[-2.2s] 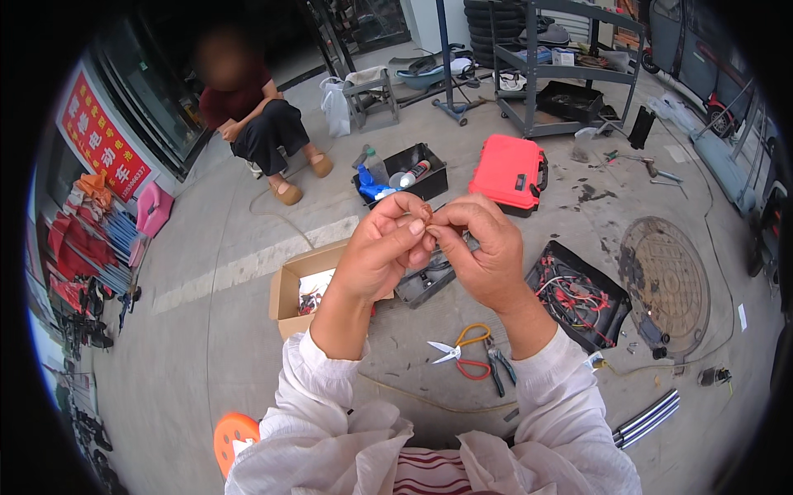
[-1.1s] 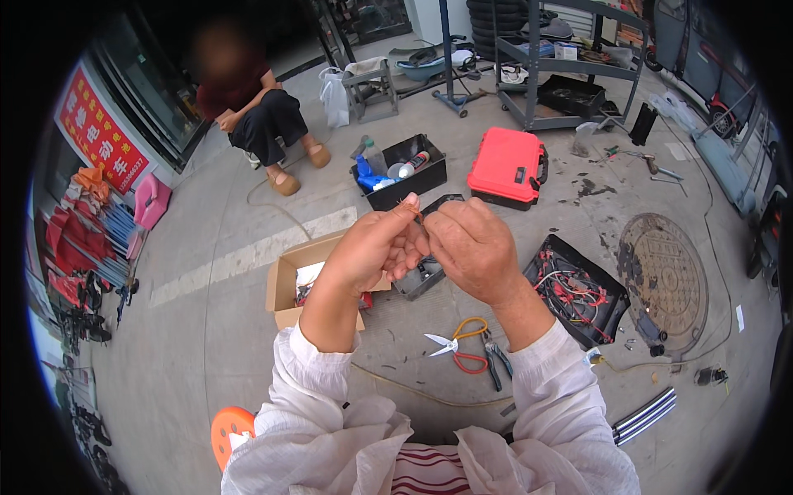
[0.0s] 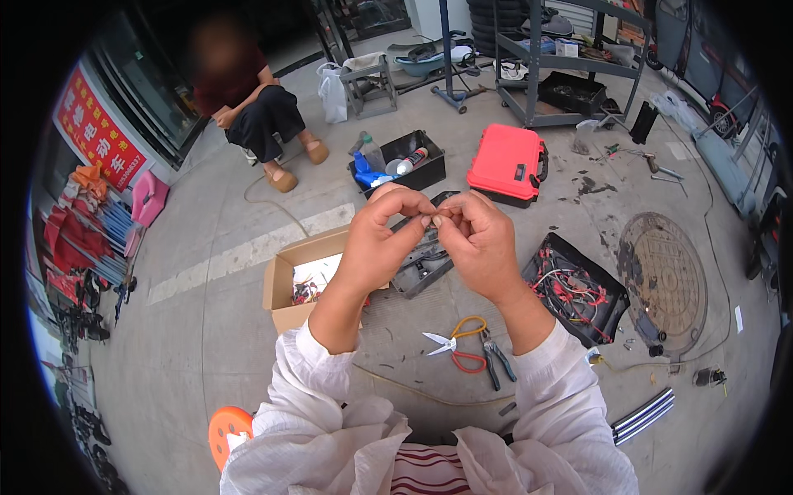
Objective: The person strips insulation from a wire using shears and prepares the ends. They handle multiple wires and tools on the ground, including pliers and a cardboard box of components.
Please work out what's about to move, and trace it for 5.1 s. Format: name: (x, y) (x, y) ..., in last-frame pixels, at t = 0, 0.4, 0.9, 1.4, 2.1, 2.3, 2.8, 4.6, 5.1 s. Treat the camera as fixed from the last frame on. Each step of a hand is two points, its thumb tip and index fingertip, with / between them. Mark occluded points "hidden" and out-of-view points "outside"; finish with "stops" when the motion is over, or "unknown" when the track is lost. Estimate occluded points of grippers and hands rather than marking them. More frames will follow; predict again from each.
left hand: (426, 221)/(425, 216) (424, 214)/(419, 203) (422, 221)/(419, 212) (413, 209)/(422, 202) (411, 208)/(424, 199) (408, 200)/(417, 205) (424, 217)/(425, 213) unknown

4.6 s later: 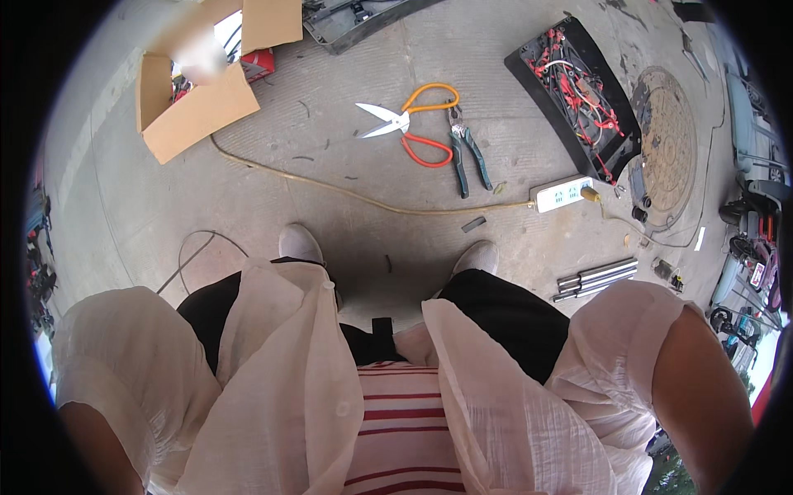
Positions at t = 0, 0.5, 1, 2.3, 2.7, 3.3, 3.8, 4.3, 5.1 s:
bare copper wire: hidden hidden (84, 86) (239, 24) (239, 24) hidden hidden hidden hidden
black insulated wire: hidden hidden (199, 36) (227, 33) (155, 39) (244, 67) (342, 31) (224, 122) (278, 6)

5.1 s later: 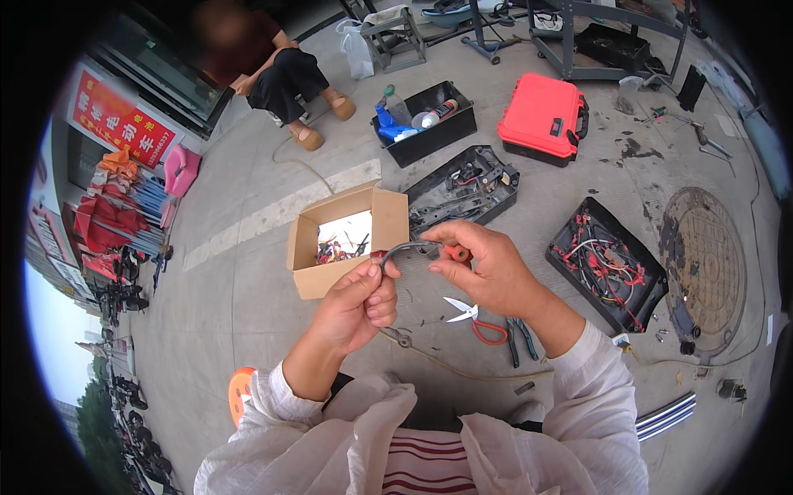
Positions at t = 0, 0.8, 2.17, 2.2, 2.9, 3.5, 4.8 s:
black insulated wire: (385, 259) (385, 262) (426, 292) (426, 292) (411, 275) (411, 282) (350, 283)
left hand: (374, 265)/(392, 275) (373, 258)/(385, 276) (419, 294)/(404, 322) (418, 294)/(406, 321) (401, 282)/(414, 302) (397, 280)/(420, 298) (345, 262)/(367, 268)
right hand: (438, 267)/(436, 242) (446, 286)/(446, 277) (465, 264)/(466, 259) (464, 263)/(467, 258) (451, 272)/(449, 254) (443, 278)/(435, 269) (691, 242)/(645, 269)

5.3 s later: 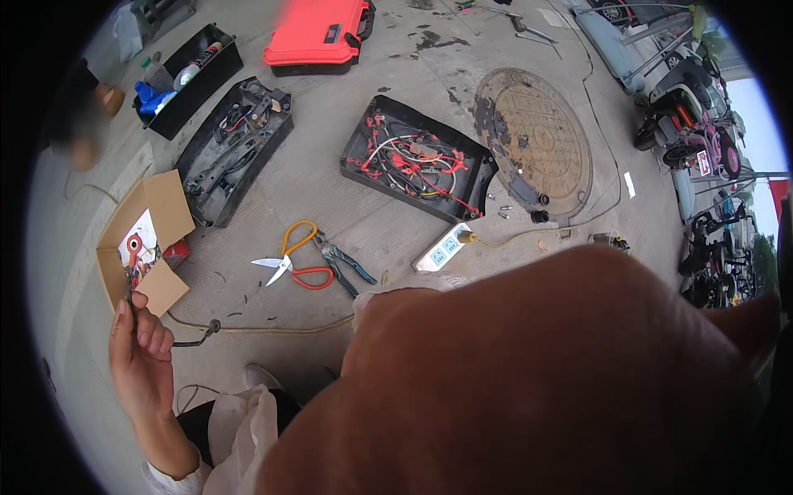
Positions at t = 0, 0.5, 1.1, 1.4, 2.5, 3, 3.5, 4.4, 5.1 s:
black insulated wire: (136, 317) (127, 309) (107, 296) (108, 287) (164, 314) (172, 324) (173, 320) (171, 320) (162, 305)
shears with orange and yellow handles: (290, 262) (290, 262) (283, 263) (217, 239) (190, 296) (200, 301) (200, 299) (202, 278) (205, 270)
left hand: (118, 306)/(137, 300) (113, 304)/(132, 292) (97, 287)/(113, 283) (99, 277)/(117, 275) (165, 285)/(182, 294) (173, 287)/(189, 295) (172, 285)/(191, 294) (142, 291)/(166, 291) (109, 293)/(131, 280)
right hand: outside (302, 258)/(297, 235) (293, 266)/(297, 256) (218, 271)/(231, 251) (188, 295)/(228, 321) (198, 291)/(222, 330) (201, 295)/(226, 326) (207, 299)/(222, 304) (212, 297)/(215, 292)

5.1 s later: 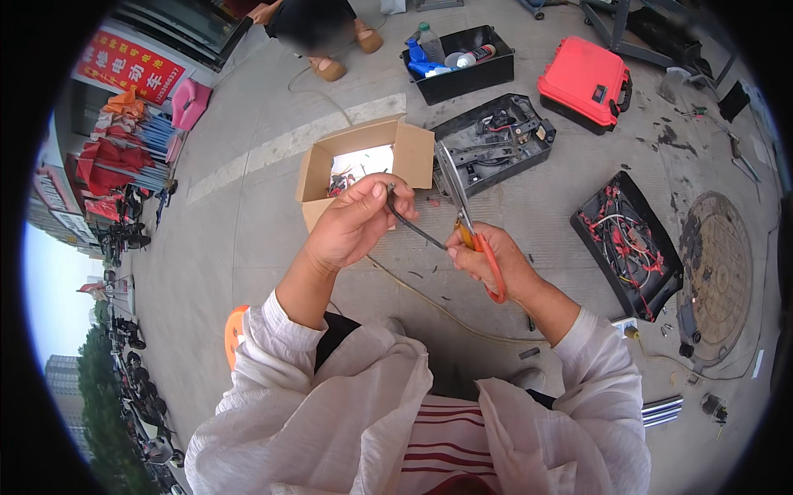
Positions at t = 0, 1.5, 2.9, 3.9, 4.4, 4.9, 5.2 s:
black insulated wire: (411, 225) (440, 197) (424, 248) (446, 284) (528, 246) (533, 240) (538, 225)
shears with orange and yellow handles: (468, 226) (486, 212) (459, 255) (471, 265) (551, 246) (554, 244) (560, 232)
left hand: (378, 182)/(407, 189) (397, 202)/(401, 174) (443, 238)/(450, 245) (455, 254)/(456, 257) (439, 270)/(450, 263) (474, 276)/(478, 270) (454, 253)/(459, 247)
right hand: (453, 249)/(454, 248) (472, 232)/(472, 232) (447, 266)/(449, 280) (452, 278)/(456, 284) (527, 253)/(527, 254) (532, 251)/(536, 254) (539, 241)/(542, 243)

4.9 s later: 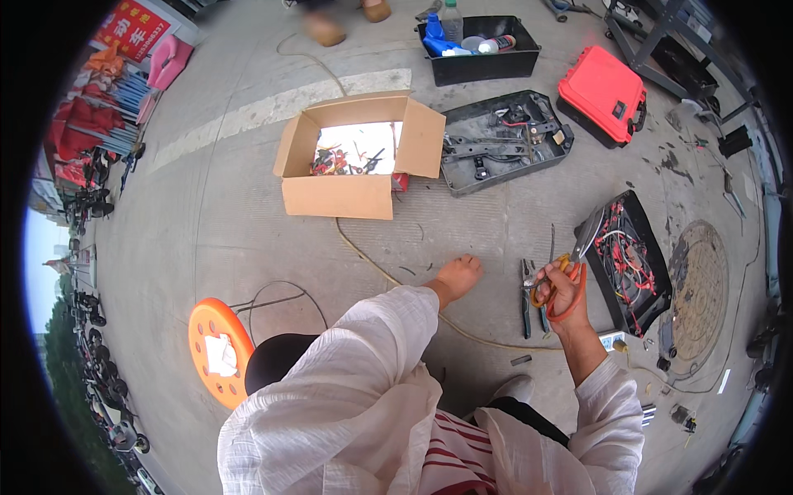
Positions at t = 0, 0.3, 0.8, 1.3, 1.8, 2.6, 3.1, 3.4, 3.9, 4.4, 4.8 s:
black insulated wire: (551, 254) (560, 239) (553, 239) (542, 132) (365, 159) (507, 153) (517, 180) (516, 192) (473, 148) (448, 148) (449, 152)
shears with orange and yellow handles: (572, 261) (581, 250) (577, 247) (560, 137) (583, 173) (615, 182) (618, 173) (619, 181) (587, 161) (551, 195) (540, 195)
left hand: (469, 276)/(473, 271) (453, 252)/(458, 247) (334, 158)/(325, 143) (533, 133)/(535, 134) (332, 112)/(354, 105) (488, 131)/(468, 84) (502, 191)/(505, 182) (503, 191)/(506, 184) (463, 149)/(485, 152) (460, 149)/(465, 136) (456, 155)/(464, 143)
right hand: (550, 266)/(552, 268) (559, 256)/(561, 258) (553, 248)/(554, 250) (518, 158)/(529, 166) (557, 192)/(545, 178) (580, 203)/(563, 194) (583, 199)/(559, 197) (588, 207)/(562, 221) (550, 205)/(537, 199) (522, 243)/(578, 181) (513, 249)/(568, 185)

